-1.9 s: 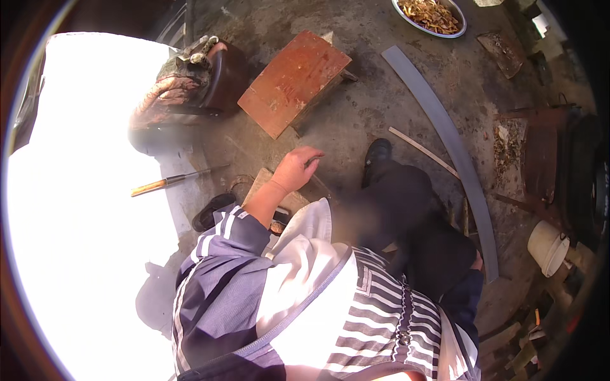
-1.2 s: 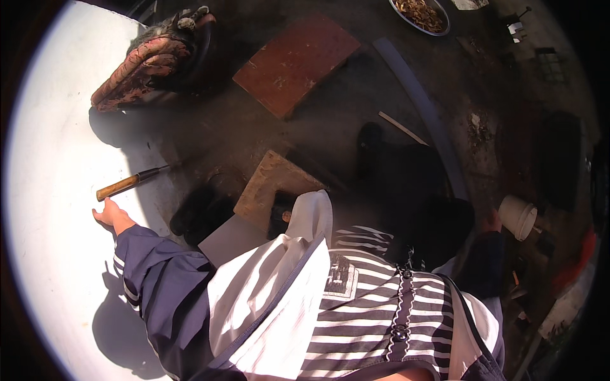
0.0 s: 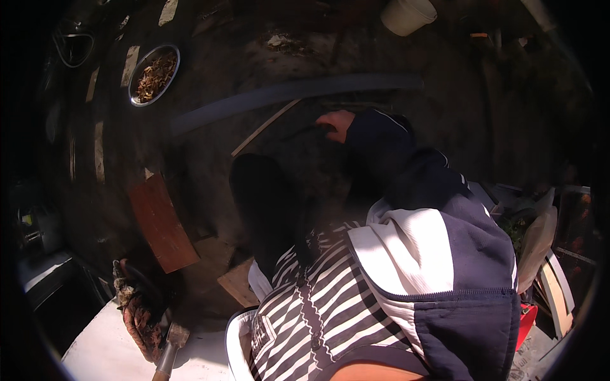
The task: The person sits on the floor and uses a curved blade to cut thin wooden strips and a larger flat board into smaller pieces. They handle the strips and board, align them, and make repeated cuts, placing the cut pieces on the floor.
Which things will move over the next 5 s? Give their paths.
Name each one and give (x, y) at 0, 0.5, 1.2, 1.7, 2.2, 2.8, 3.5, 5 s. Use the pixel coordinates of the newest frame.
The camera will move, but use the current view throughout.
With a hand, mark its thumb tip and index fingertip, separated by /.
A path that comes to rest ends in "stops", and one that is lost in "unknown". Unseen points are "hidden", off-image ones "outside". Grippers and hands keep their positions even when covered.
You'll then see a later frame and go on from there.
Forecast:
curved billhook with wooden handle: (172, 348) (159, 123) (337, 44) (344, 104) (417, 116) (420, 126) (406, 105) (232, 94)
long crooked tree branch: hidden hidden hidden (325, 107) (325, 107) (341, 92) (214, 24) (76, 124)
right hand: (327, 138)/(315, 124) (295, 137)/(270, 144) (344, 81)/(311, 82) (365, 99)/(349, 92) (421, 99)/(402, 84) (420, 98)/(403, 89) (418, 113)/(407, 89) (239, 114)/(241, 101)

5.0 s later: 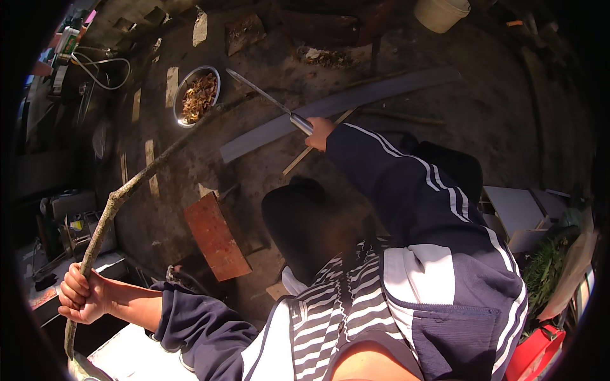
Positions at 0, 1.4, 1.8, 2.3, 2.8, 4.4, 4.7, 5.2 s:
curved billhook with wooden handle: (294, 118) (330, 132) (335, 157) (289, 35) (308, 173) (324, 164) (345, 167) (359, 163)
long crooked tree branch: (155, 165) (176, 177) (184, 181) (177, 149) (204, 148) hidden hidden (218, 108)
left hand: (64, 306)/(80, 306) (74, 274)/(92, 281) (60, 228)/(77, 241) (47, 185)/(56, 208) (110, 42)/(129, 83) unknown
right hand: (304, 141)/(304, 127) (341, 156)/(343, 152) (346, 178)/(348, 174) (273, 13)/outside (328, 192)/(332, 189) (335, 178)/(340, 175) (356, 188)/(360, 186) (363, 184)/(368, 182)

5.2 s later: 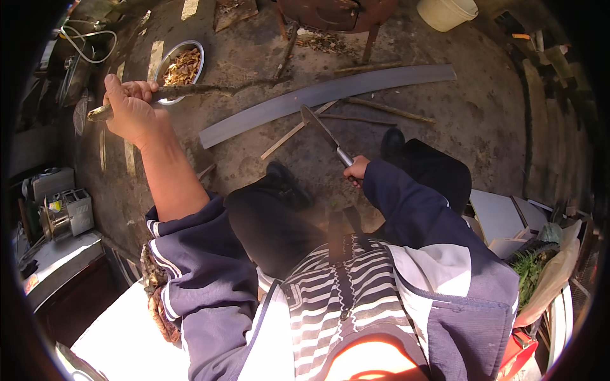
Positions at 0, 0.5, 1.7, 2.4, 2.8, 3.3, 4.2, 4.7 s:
curved billhook with wooden handle: (340, 152) (344, 132) (315, 116) (325, 90) (326, 102) (334, 106) (307, 134) (282, 142)
long crooked tree branch: (191, 90) (190, 92) (196, 98) (194, 88) (195, 79) (210, 56) (199, 110) (297, 120)
left hand: (112, 76)/(122, 89) (93, 81)/(113, 95) (112, 100)/(128, 108) (130, 85)/(136, 99) (123, 103)/(141, 86) (187, 31)/(190, 33) (134, 96)/(157, 114) (356, 100)/(341, 109)
right hand: (342, 175)/(347, 174) (345, 159)/(350, 154) (310, 141)/(312, 140) (329, 122)/(329, 114) (329, 132)/(331, 125) (336, 135)/(338, 129) (314, 148)/(316, 140) (304, 181)/(309, 183)

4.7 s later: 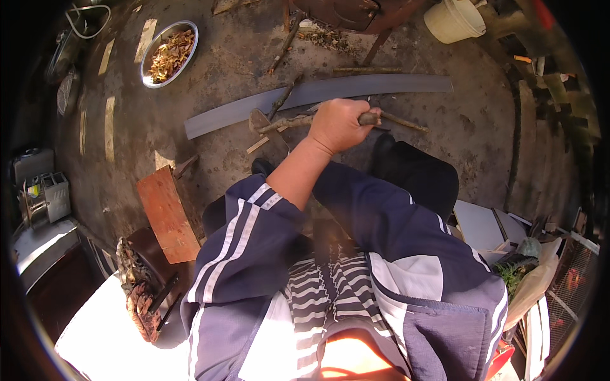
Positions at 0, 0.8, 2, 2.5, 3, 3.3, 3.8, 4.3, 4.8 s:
curved billhook with wooden handle: (274, 138) (291, 74) (342, 145) outside (303, 125) (295, 135) (315, 146) (372, 18) (301, 160)
long crooked tree branch: (303, 120) (219, 109) (242, 85) (242, 92) (257, 95) (231, 106) (239, 104) (246, 112) (259, 119)
left hand: (369, 107)/(352, 114) (169, 74)/(188, 89) (199, 67)/(211, 75) (208, 72)/(219, 86) (228, 71)/(237, 88) (198, 97)/(210, 101) (196, 86)/(210, 95) (201, 96)/(216, 106) (256, 98)/(259, 115)
right hand: (294, 180)/(299, 183) (279, 112)/(283, 91) (341, 169)/(346, 166) (303, 16)/(307, 8) (306, 151)/(308, 147) (294, 160)/(296, 155) (314, 170)/(315, 165) (303, 44)/(308, 33) (311, 185)/(313, 180)

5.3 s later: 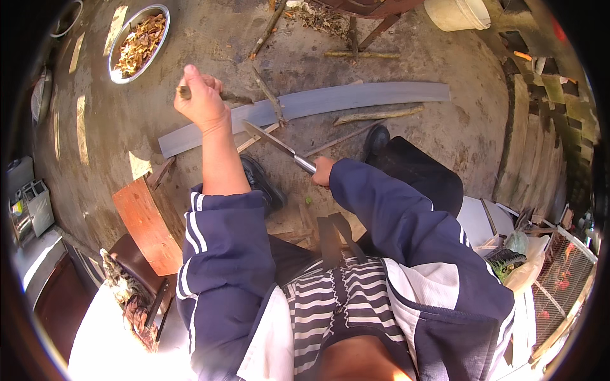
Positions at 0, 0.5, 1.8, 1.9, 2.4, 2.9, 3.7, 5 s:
curved billhook with wooden handle: (299, 160) (365, 139) (383, 202) stops
long crooked tree branch: (224, 95) (224, 118) (277, 105) (277, 105) (277, 105) (277, 105) (277, 105) hidden
white and green plastic packet: hidden hidden hidden hidden hidden hidden (391, 215) (403, 136)
thin curved wooden strips: hidden hidden (411, 259) (411, 259) (411, 259) (411, 259) (411, 259) (393, 266)
left hand: (190, 67)/(203, 85) (173, 106)/(183, 108) (254, 126)/(250, 121) (259, 127)/(254, 123) (258, 135)/(252, 129) (242, 133)/(238, 131) (297, 128)/(290, 123) (364, 132)/(362, 127)
right hand: (311, 181)/(312, 174) (369, 169)/(371, 163) (358, 221)/(367, 213) (357, 220)/(366, 212) (375, 247)/(380, 246) (385, 254)/(391, 254) (391, 223)/(399, 212) (386, 260)/(386, 264)

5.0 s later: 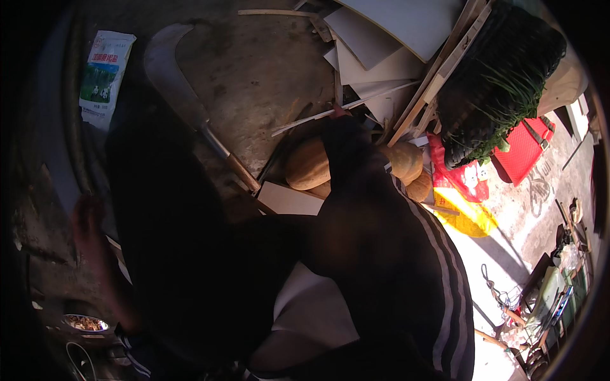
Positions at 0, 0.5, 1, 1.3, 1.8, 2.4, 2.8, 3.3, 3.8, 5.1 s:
thin curved wooden strips: (343, 108) (342, 109) (320, 109) (284, 92) (112, 71) (142, 116) (142, 116) (142, 116) (142, 116) hidden
small flat white board offcut: hidden hidden hidden hidden hidden hidden hidden (292, 83) (267, 56) hidden
left hand: (90, 208)/(85, 193) (96, 206)/(94, 193) (99, 204)/(97, 190) (100, 200)/(98, 187) (102, 205)/(102, 193) (92, 211)/(91, 198) (87, 216)/(83, 204) (92, 210)/(90, 199) (91, 213)/(89, 202) unknown
right hand: (328, 108)/(336, 104) (313, 115)/(307, 119) (255, 155)/(249, 157) (256, 163)/(254, 166) (181, 99)/(180, 86) (317, 76)/(325, 67) (323, 85)/(328, 78) (284, 99)/(287, 88) (275, 75)/(280, 64) (235, 133)/(238, 112)

